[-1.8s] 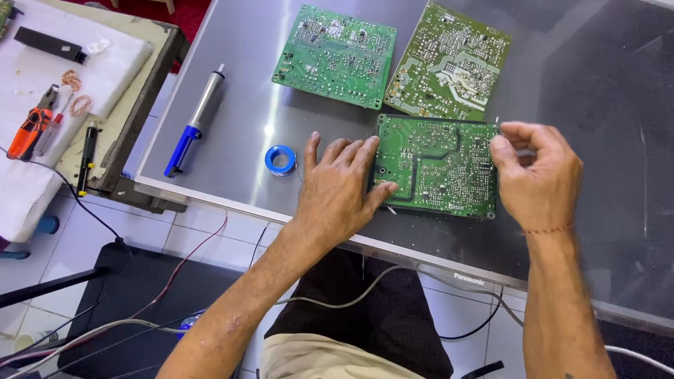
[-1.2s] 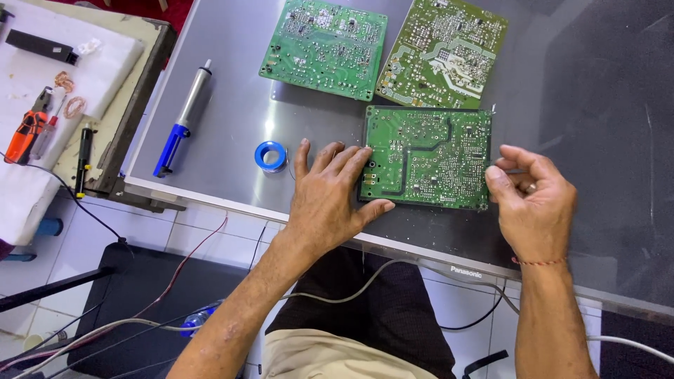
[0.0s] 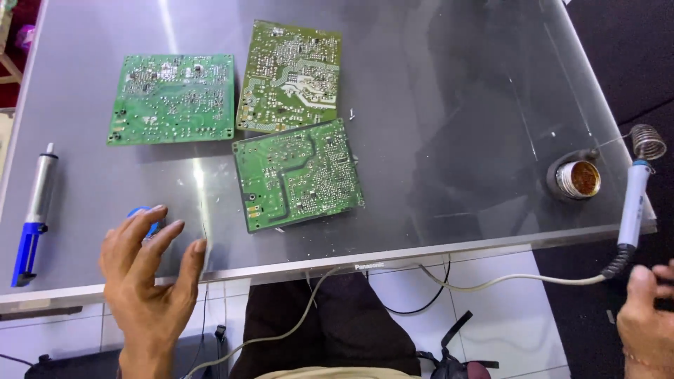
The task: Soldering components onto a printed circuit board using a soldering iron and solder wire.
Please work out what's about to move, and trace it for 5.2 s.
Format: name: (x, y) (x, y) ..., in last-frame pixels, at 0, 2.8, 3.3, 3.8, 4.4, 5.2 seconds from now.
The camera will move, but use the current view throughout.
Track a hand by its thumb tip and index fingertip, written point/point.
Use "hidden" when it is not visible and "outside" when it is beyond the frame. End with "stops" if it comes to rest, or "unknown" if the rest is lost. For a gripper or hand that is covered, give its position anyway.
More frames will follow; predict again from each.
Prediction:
soldering iron with grey-blue handle: (635, 195) hidden hidden (460, 81) (418, 114) (417, 154)
blue spool of solder wire: (142, 220) (142, 220) (142, 220) (142, 220) (142, 220) (195, 182)

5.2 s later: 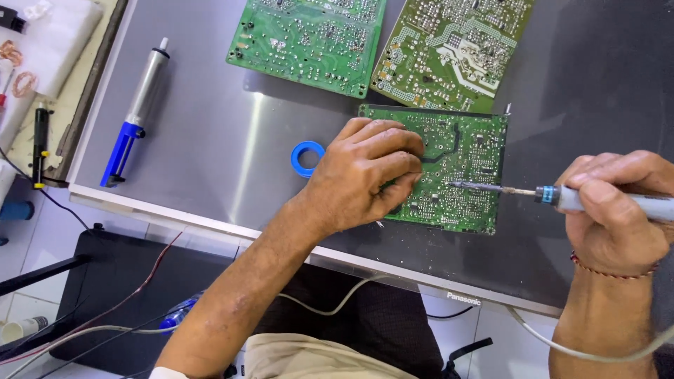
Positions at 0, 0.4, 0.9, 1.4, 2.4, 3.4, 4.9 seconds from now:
soldering iron with grey-blue handle: (563, 197) (557, 192) (546, 194) (542, 195) (532, 190) (534, 190) (533, 197)
right hand: (591, 189)/(589, 184) (579, 181)/(580, 178) (563, 180)/(567, 182) (561, 183)/(568, 187) (551, 179)/(565, 181) (551, 181)/(561, 179) (548, 185)/(557, 184)

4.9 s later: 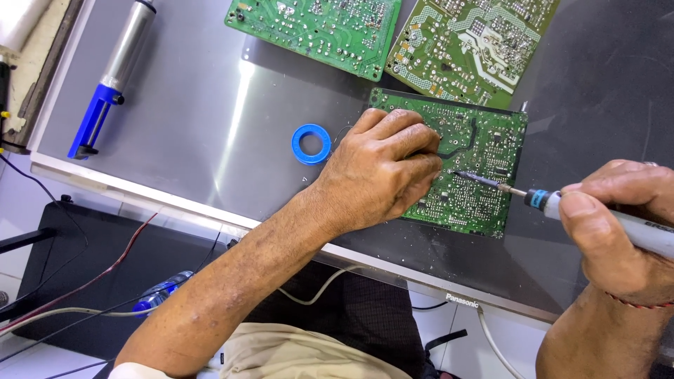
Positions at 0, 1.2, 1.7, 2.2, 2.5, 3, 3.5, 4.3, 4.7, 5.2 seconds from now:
soldering iron with grey-blue handle: (553, 204) (561, 207) (563, 204) (549, 207) (546, 204) (543, 204) (545, 207) (531, 208) stops
left hand: (439, 168)/(438, 164) (441, 158)/(436, 153) (432, 163)/(430, 157) (437, 168)/(433, 158) (437, 166)/(431, 160) (437, 165)/(427, 162) (433, 163)/(424, 160) (426, 164)/(423, 161) stops
right hand: (571, 194)/(580, 192) (580, 194)/(593, 200) (585, 199)/(599, 196) (567, 199)/(584, 196) (564, 195)/(579, 194) (562, 194)/(565, 196) (561, 198)/(578, 200) (545, 197)/(560, 199) (542, 194)/(552, 194) (542, 195)/(557, 197)

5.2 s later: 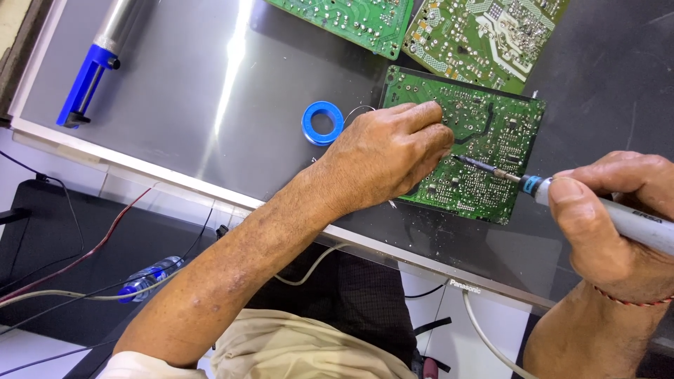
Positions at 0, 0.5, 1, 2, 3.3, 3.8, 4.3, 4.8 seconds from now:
right hand: (562, 181)/(576, 183) (562, 181)/(575, 184) (561, 179)/(576, 184) (564, 185)/(578, 188) (560, 183)/(575, 188) (566, 192)/(584, 195) (562, 190)/(579, 193) (561, 188)/(576, 191)

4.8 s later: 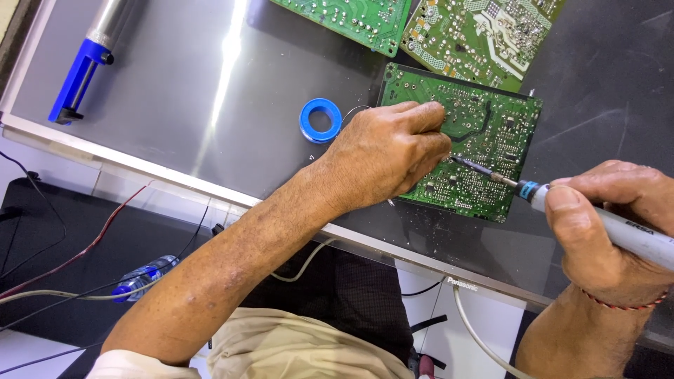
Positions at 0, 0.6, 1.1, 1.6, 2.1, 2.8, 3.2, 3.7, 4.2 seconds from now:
soldering iron with grey-blue handle: (542, 197) (542, 196) (544, 198) (553, 206) (561, 214) (546, 205) stops
left hand: (445, 147)/(437, 152) (444, 148)/(437, 150) (445, 147)/(437, 148) (429, 145)/(432, 144) (439, 140)/(450, 133) (440, 136)/(440, 136) (439, 144)/(439, 137) stops
right hand: (558, 186)/(572, 189) (558, 185)/(575, 190) (562, 187)/(577, 192) (573, 197)/(593, 202) (582, 207)/(601, 213) (565, 196)/(586, 200) (562, 193)/(577, 197) stops

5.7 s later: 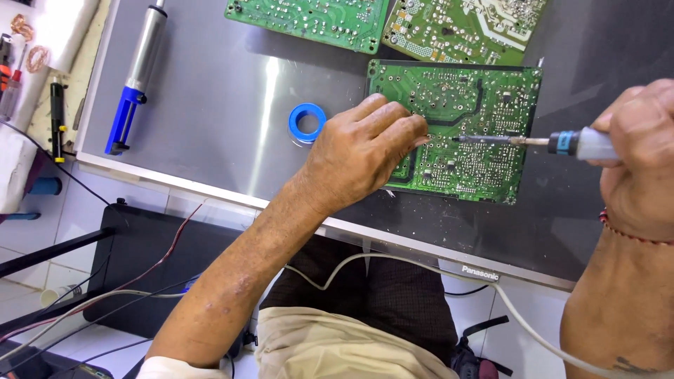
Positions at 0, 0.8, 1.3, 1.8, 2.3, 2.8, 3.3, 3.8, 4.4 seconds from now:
soldering iron with grey-blue handle: (586, 144) (564, 162) (554, 158) (546, 160) (552, 165) (559, 164) (538, 164) stops
left hand: (426, 136)/(419, 127) (425, 134)/(419, 128) (425, 135)/(416, 130) (425, 134)/(414, 132) (425, 133)/(413, 132) (414, 127)/(410, 132) (418, 133)/(410, 131) stops
right hand: (616, 110)/(628, 147) (595, 140)/(604, 158) (582, 129)/(592, 150) (570, 135)/(586, 150) (578, 140)/(581, 157) (586, 144)/(590, 154) (564, 138)/(573, 158) (559, 136)/(571, 158) (561, 139)/(583, 155)

